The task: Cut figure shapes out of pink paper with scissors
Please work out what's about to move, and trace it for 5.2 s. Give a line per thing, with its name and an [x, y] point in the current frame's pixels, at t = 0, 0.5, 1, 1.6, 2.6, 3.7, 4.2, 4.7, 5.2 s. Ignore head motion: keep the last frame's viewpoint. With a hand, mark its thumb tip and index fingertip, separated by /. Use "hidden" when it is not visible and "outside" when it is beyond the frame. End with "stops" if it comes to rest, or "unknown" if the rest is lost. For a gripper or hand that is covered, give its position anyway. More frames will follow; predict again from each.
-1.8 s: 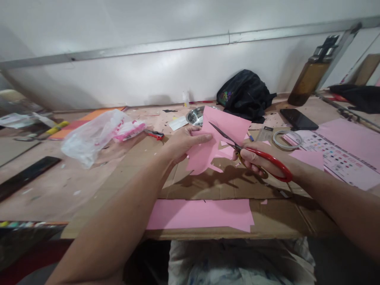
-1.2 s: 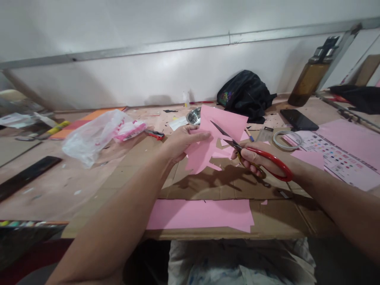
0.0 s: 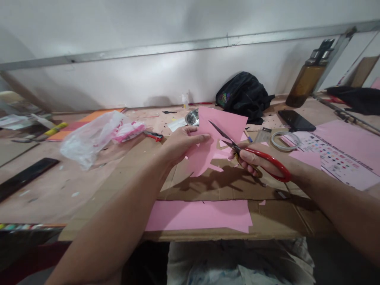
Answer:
pink paper figure cutout: [211, 142] [213, 144] [212, 144] [212, 146] [214, 148] stops
left hand: [214, 138]/[208, 138] [216, 141]/[212, 138] [216, 141]/[210, 141] [217, 143]/[214, 139] stops

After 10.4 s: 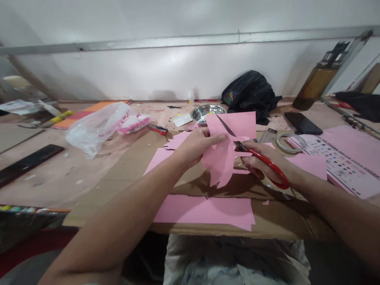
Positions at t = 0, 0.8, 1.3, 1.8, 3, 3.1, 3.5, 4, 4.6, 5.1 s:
pink paper figure cutout: [222, 148] [223, 149] [222, 148] [223, 152] [221, 152] [221, 152] [219, 154] [219, 154] [218, 153] [219, 159]
left hand: [231, 138]/[227, 140] [231, 139]/[225, 141] [229, 135]/[225, 140] [229, 137]/[226, 140] [228, 137]/[223, 141] [228, 137]/[223, 141] [227, 137]/[220, 142] [226, 138]/[219, 142] [228, 137]/[219, 142] [229, 142]/[216, 148]

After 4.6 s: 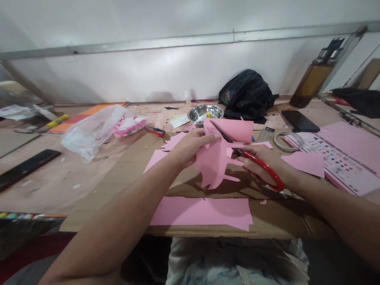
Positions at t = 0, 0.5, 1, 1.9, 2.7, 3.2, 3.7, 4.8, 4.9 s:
red-handled scissors: [248, 157] [246, 156] [252, 154] [266, 148] [264, 136] [291, 118] [290, 112] [255, 126] [255, 128]
pink paper figure cutout: [215, 154] [215, 160] [216, 159] [207, 160] [225, 169] [242, 126] [247, 114] [212, 95] [213, 96]
left hand: [224, 137]/[215, 142] [225, 142]/[212, 148] [226, 143]/[217, 148] [221, 150]/[214, 153] [247, 164]/[231, 166] [213, 110]/[222, 121] [230, 116]/[232, 123] [201, 101]/[203, 100] unknown

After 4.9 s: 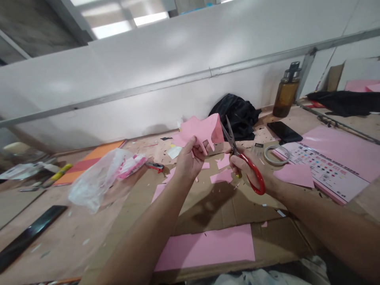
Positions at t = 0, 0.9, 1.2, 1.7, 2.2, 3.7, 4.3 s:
pink paper figure cutout: [201, 131] [213, 138] [212, 141] stops
right hand: [228, 158]/[228, 158] [231, 151]/[232, 157] [233, 150]/[232, 156] stops

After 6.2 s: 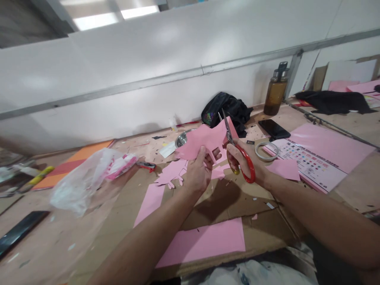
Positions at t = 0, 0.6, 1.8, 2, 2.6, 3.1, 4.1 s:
left hand: [206, 144]/[206, 148] [216, 149]/[210, 151] [211, 147]/[202, 149] [210, 147]/[202, 150] [219, 151]/[211, 153] [220, 151]/[212, 154] [208, 146]/[200, 149]

